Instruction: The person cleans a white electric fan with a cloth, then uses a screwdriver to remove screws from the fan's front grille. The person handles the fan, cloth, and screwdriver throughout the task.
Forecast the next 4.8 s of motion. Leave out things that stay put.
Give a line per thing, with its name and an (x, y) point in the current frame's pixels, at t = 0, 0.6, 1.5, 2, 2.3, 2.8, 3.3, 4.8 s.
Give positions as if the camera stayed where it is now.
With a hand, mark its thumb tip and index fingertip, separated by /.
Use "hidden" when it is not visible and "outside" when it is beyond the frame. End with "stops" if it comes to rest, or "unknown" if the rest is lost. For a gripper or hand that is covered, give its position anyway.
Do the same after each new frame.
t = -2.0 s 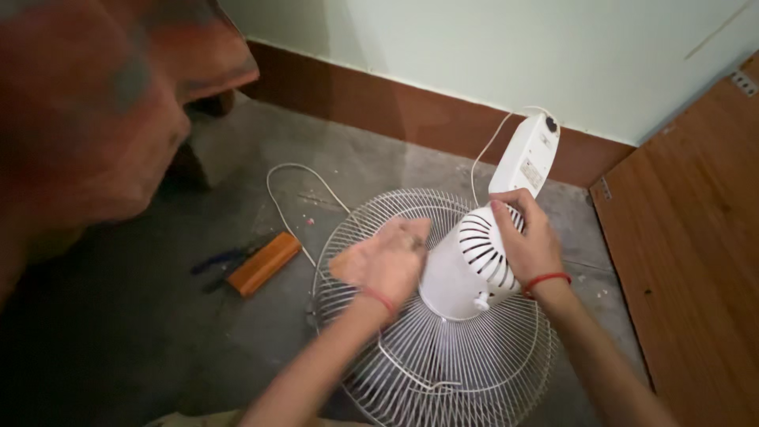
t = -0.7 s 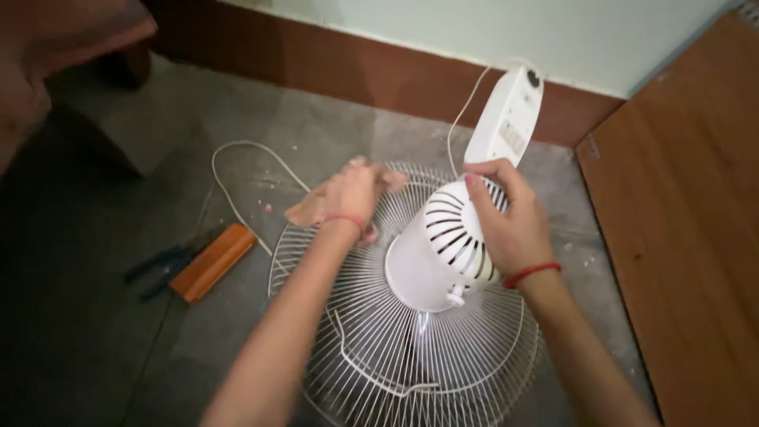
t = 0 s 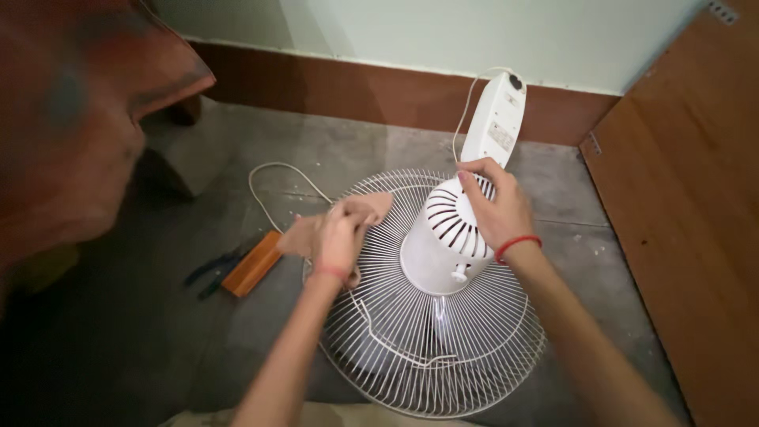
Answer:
pinkish-brown cloth: (328, 232) (308, 325) (534, 326) (487, 280) (531, 292) (521, 304) (509, 279) (516, 239)
left hand: (370, 224)/(372, 219) (316, 334)/(317, 322) (405, 286)/(396, 253) (403, 286)/(389, 247) stops
right hand: (463, 175)/(462, 169) (496, 202)/(487, 185) (565, 304)/(542, 292) (471, 295)/(479, 256) (535, 320)/(525, 284) (522, 327)/(509, 287) (485, 300)/(482, 272) (522, 230)/(519, 238)

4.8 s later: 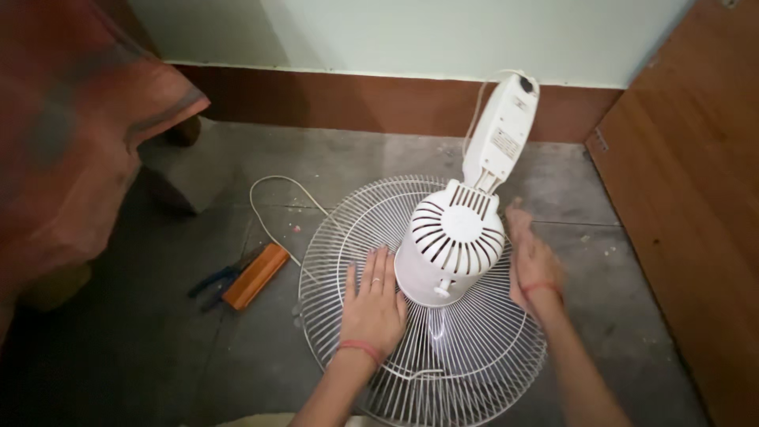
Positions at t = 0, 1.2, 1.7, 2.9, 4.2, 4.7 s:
white electric fan: (432, 273) (433, 286) (436, 283) (439, 305) stops
pinkish-brown cloth: (519, 243) (439, 371) (445, 347) (447, 366) (406, 318) (399, 318)
left hand: (400, 295)/(386, 254) (401, 301)/(389, 262) (404, 302)/(389, 262) (405, 370)/(394, 331) (419, 408)/(407, 357) (422, 413)/(414, 359)
right hand: (525, 233)/(523, 242) (430, 416)/(435, 400) (444, 388)/(458, 356) outside/(461, 387) (379, 340)/(411, 310) (369, 334)/(402, 315)

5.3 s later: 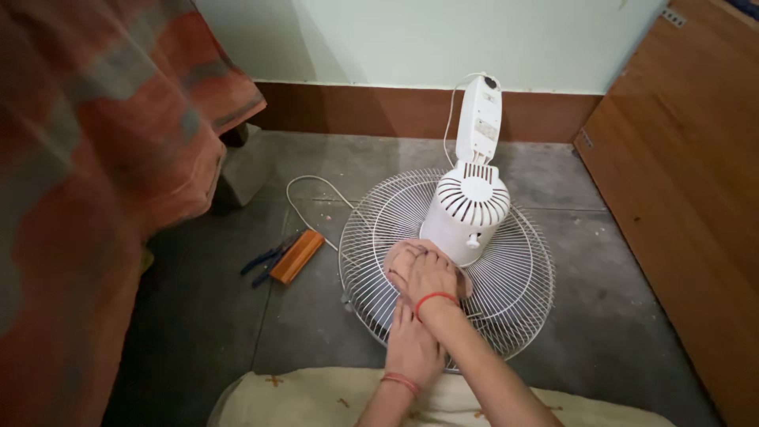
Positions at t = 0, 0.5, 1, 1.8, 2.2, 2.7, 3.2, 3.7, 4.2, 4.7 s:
pinkish-brown cloth: (419, 266) (420, 267) (416, 266) (355, 284) (381, 220) (386, 225) (375, 216) (404, 258) (330, 283) (397, 377)
left hand: (446, 338)/(440, 305) (449, 336)/(440, 300) (449, 332)/(441, 294) (334, 278)/(338, 268) (404, 243)/(408, 218) (401, 262)/(416, 248) (389, 234)/(402, 223) (421, 286)/(432, 272) (353, 295)/(346, 265) (398, 374)/(399, 348)
right hand: (390, 275)/(423, 259) (389, 285)/(420, 262) (386, 286)/(416, 260) (425, 314)/(415, 296) (423, 315)/(424, 303) (424, 309)/(423, 303) (428, 312)/(427, 309) (426, 316)/(427, 313) (427, 315)/(436, 318) (433, 320)/(444, 323)

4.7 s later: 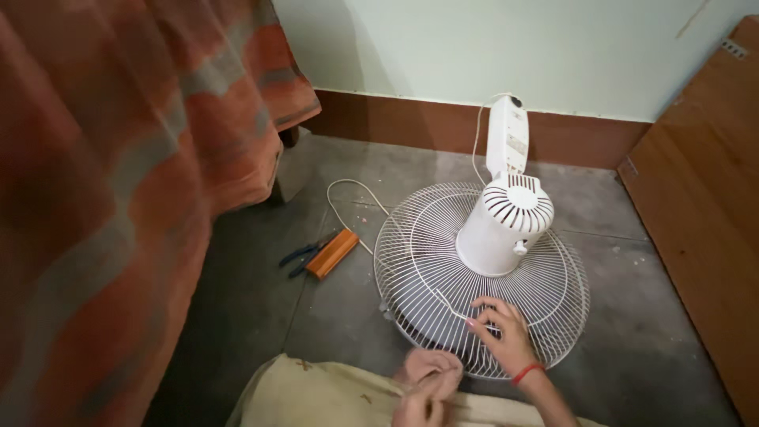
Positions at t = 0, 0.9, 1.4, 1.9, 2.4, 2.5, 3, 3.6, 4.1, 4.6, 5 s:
white electric fan: (489, 251) (489, 252) (489, 252) (491, 251) (491, 250) (491, 250) (496, 256) (509, 252) (504, 250) (496, 252) (496, 256)
pinkish-brown cloth: (431, 374) (412, 362) (402, 364) (375, 344) (388, 341) (390, 341) (471, 206) (542, 193) (549, 211) (530, 263) (439, 244)
left hand: (432, 372)/(434, 347) (419, 359)/(397, 326) (390, 361)/(369, 337) (389, 358)/(353, 334) (402, 357)/(380, 335) (403, 357)/(381, 335) (497, 235)/(476, 207) (575, 228)/(574, 194) (569, 242)/(580, 230) (530, 297)/(543, 282) (440, 246)/(450, 241)
right hand: (469, 324)/(479, 329) (475, 336)/(488, 337) (488, 325)/(488, 338) (489, 325)/(490, 339) (488, 324)/(484, 317) (488, 324)/(484, 317) (490, 325)/(489, 317) (501, 325)/(498, 320) (493, 331)/(491, 326) stops

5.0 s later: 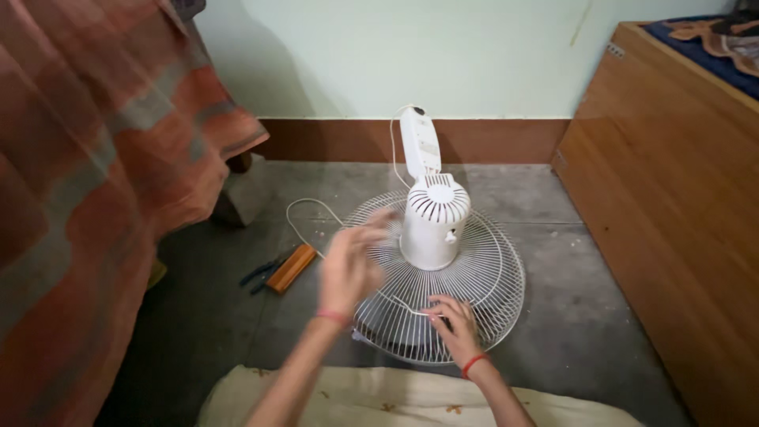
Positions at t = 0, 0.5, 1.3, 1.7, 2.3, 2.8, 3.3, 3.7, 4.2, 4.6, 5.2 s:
white electric fan: (429, 249) (424, 248) (418, 238) (417, 240) (431, 248) stops
pinkish-brown cloth: (365, 243) (210, 340) (228, 337) stops
orange screwdriver case: (291, 268) (291, 268) (291, 268) (301, 273) (394, 287) (455, 360) (474, 353) (476, 360) (480, 364) (480, 364) (472, 382)
left hand: (362, 244)/(371, 239) (249, 321)/(236, 305) (290, 282)/(273, 264) (296, 293)/(286, 279) (371, 313)/(378, 294) (459, 365)/(446, 328) (459, 391)/(447, 357) (462, 396)/(467, 367) (452, 395)/(466, 361) (452, 391)/(465, 361) (447, 359)/(458, 333)
right hand: (433, 318)/(428, 315) (439, 318)/(434, 316) (444, 298)/(442, 296) (437, 303)/(439, 295) (440, 300)/(420, 284) (478, 359)/(469, 334) (505, 363)/(485, 340) (481, 371)/(496, 341) (485, 374)/(492, 355) (483, 373)/(489, 357) (506, 388)/(486, 365)

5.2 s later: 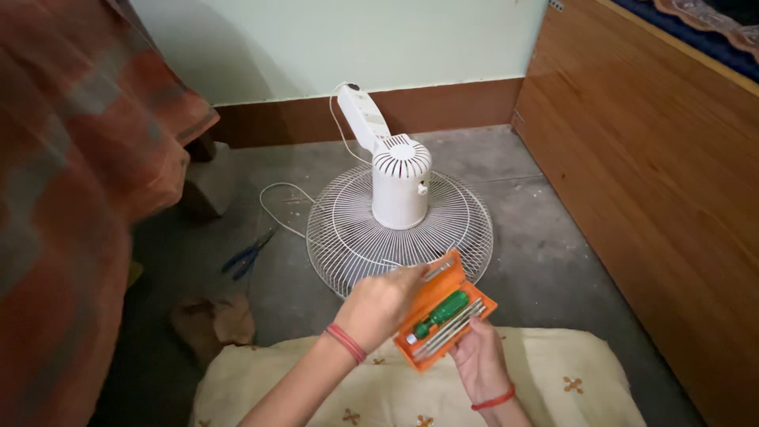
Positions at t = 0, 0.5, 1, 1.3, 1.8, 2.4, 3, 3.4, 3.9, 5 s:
orange screwdriver case: (441, 314) (449, 321) (439, 338) (434, 337) (472, 320) (535, 286) (510, 283) stops
green screwdriver handle: (440, 314) (440, 314) (440, 314) (441, 326) (438, 320) (301, 268) (331, 271) (348, 277) (347, 291) (307, 269)
left hand: (412, 292)/(421, 268) (413, 295)/(425, 288) (448, 339)/(451, 296) (446, 355)/(448, 294) (451, 337)/(439, 310) (285, 266)/(295, 273) (301, 279)/(326, 290) (330, 289)/(340, 293) (336, 303)/(336, 305) (318, 276)/(310, 282)
right hand: (472, 316)/(454, 300) (493, 305)/(470, 302) (475, 305)/(454, 305) (470, 303)/(448, 302) (512, 298)/(494, 294) (563, 280)/(549, 269) (556, 282)/(579, 277) (541, 278)/(535, 271) (516, 304)/(516, 297) (511, 305)/(521, 294)

